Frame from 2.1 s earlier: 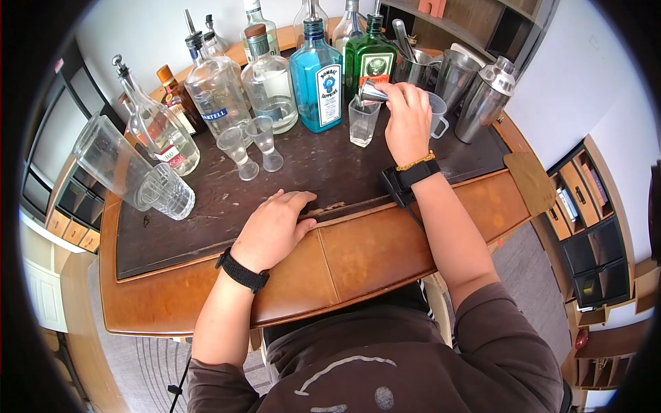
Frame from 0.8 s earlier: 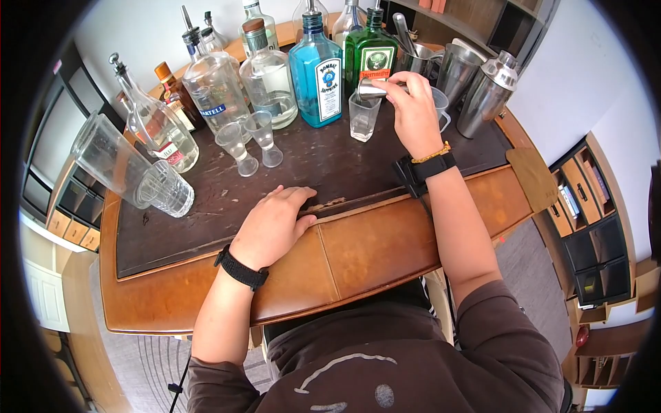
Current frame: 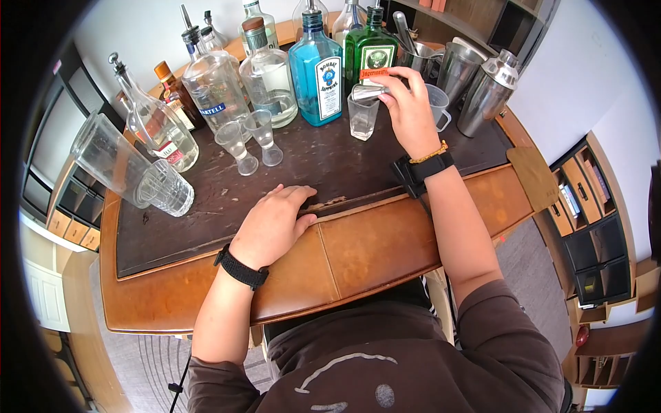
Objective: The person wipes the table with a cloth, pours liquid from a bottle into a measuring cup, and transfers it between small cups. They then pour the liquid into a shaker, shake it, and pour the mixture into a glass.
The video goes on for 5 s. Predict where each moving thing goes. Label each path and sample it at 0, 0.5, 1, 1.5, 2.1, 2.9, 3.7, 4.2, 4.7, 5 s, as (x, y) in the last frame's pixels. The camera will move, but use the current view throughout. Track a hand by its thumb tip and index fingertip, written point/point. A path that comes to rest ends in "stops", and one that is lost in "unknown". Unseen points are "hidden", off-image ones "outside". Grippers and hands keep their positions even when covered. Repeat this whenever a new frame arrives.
steel jigger: (376, 91) (380, 82) (369, 76) (368, 75) (366, 76) (368, 76) (369, 75) (371, 76) (379, 83) (382, 87)
right hand: (384, 95)/(375, 81) (375, 79)/(392, 56) (359, 70)/(375, 37) (357, 73)/(376, 39) (362, 73)/(384, 41) (361, 68)/(382, 35) (361, 67)/(372, 34) (365, 67)/(375, 36) (381, 75)/(390, 48) (388, 81)/(395, 57)

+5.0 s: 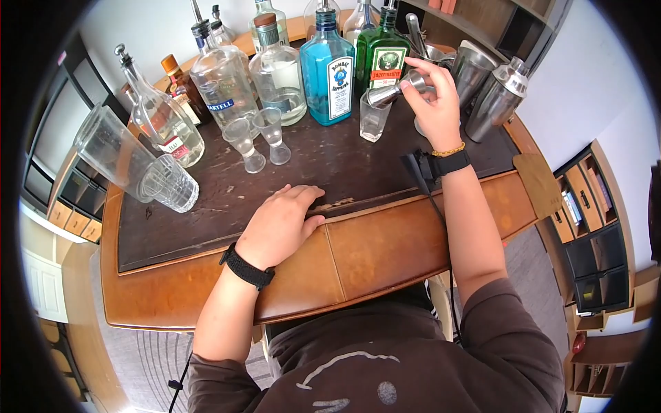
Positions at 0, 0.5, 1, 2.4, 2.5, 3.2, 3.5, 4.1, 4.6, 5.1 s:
steel jigger: (395, 90) (397, 89) (390, 76) (321, 126) stops
small faceted glass cup with spout: (374, 118) (374, 118) (374, 118) (374, 118) (374, 118) (373, 113) (375, 112) (412, 93) (416, 96) (417, 101)
right hand: (401, 84)/(409, 60) (419, 82)/(421, 75) (424, 85)/(405, 84) (311, 141)/(319, 131) (313, 143)/(320, 131) (361, 131)/(382, 104) (362, 130)/(373, 117) (390, 98)/(409, 97) (389, 97)/(418, 102) (387, 100)/(414, 104)

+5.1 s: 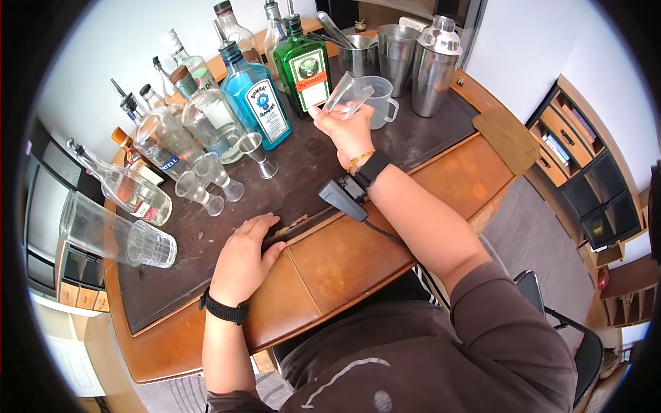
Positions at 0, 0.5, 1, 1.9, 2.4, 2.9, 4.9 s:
small faceted glass cup with spout: (345, 98) (348, 97) (351, 95) (350, 92) (348, 90) (347, 89) (347, 84)
right hand: (312, 108)/(344, 102) (316, 102)/(341, 102) (320, 96)/(329, 101) (321, 91)/(322, 96) (332, 80)/(325, 92) (338, 80)/(326, 81) (365, 69)/(341, 76)

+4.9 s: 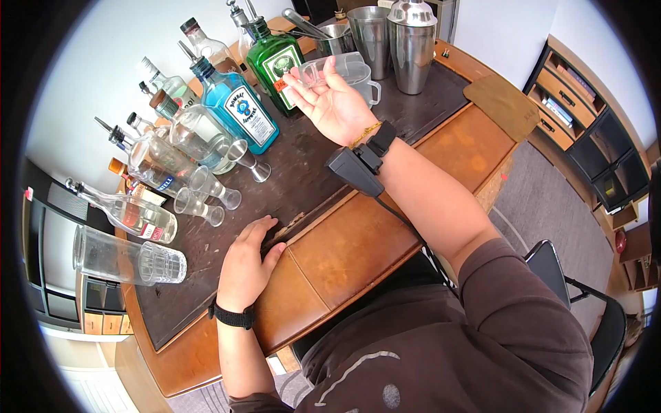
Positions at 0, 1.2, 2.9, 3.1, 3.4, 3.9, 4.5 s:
small faceted glass cup with spout: (320, 75) (322, 72) (317, 73) (304, 86) (298, 102) (290, 122) (284, 133)
right hand: (335, 57)/(312, 68) (330, 58)/(300, 64) (311, 67)/(292, 79) (287, 91)/(295, 93) (282, 118)/(300, 106) (290, 147)/(295, 120) (288, 156)/(284, 119)

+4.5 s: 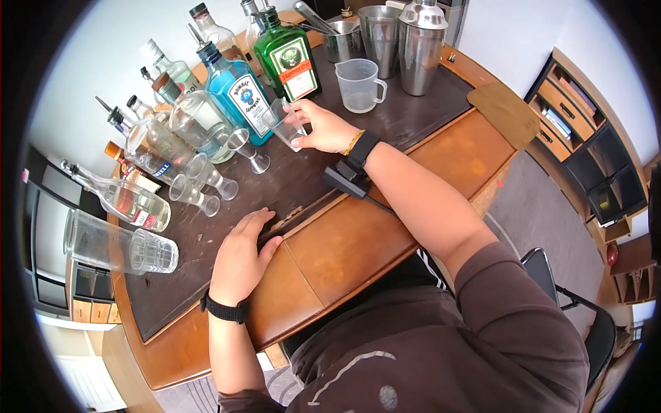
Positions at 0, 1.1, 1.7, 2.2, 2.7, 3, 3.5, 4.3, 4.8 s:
plastic measuring cup with handle: (358, 86) (358, 86) (358, 86) (358, 86) (358, 86) (358, 86) (359, 85) (350, 71) (314, 64)
right hand: (288, 148)/(287, 111) (283, 140)/(292, 90) (295, 130)/(290, 91) (287, 135)/(293, 97) (297, 101)/(307, 75) (364, 53)/(368, 53) (377, 92)/(381, 94) (374, 51)/(364, 46) (337, 40)/(328, 40)

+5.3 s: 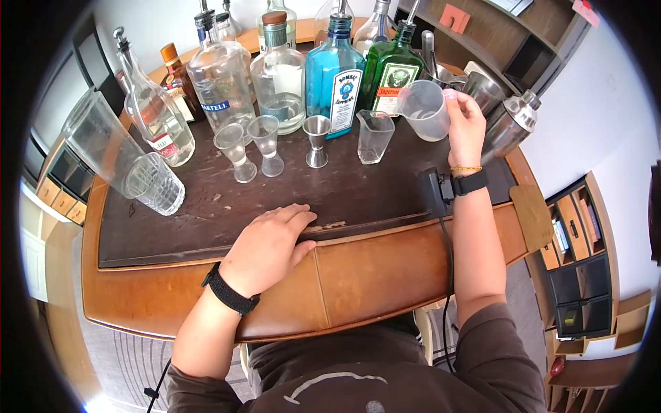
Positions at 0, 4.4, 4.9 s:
plastic measuring cup with handle: (426, 109) (412, 97) (412, 97)
right hand: (448, 94)/(445, 91) (424, 74)/(425, 69) (423, 74)/(424, 69)

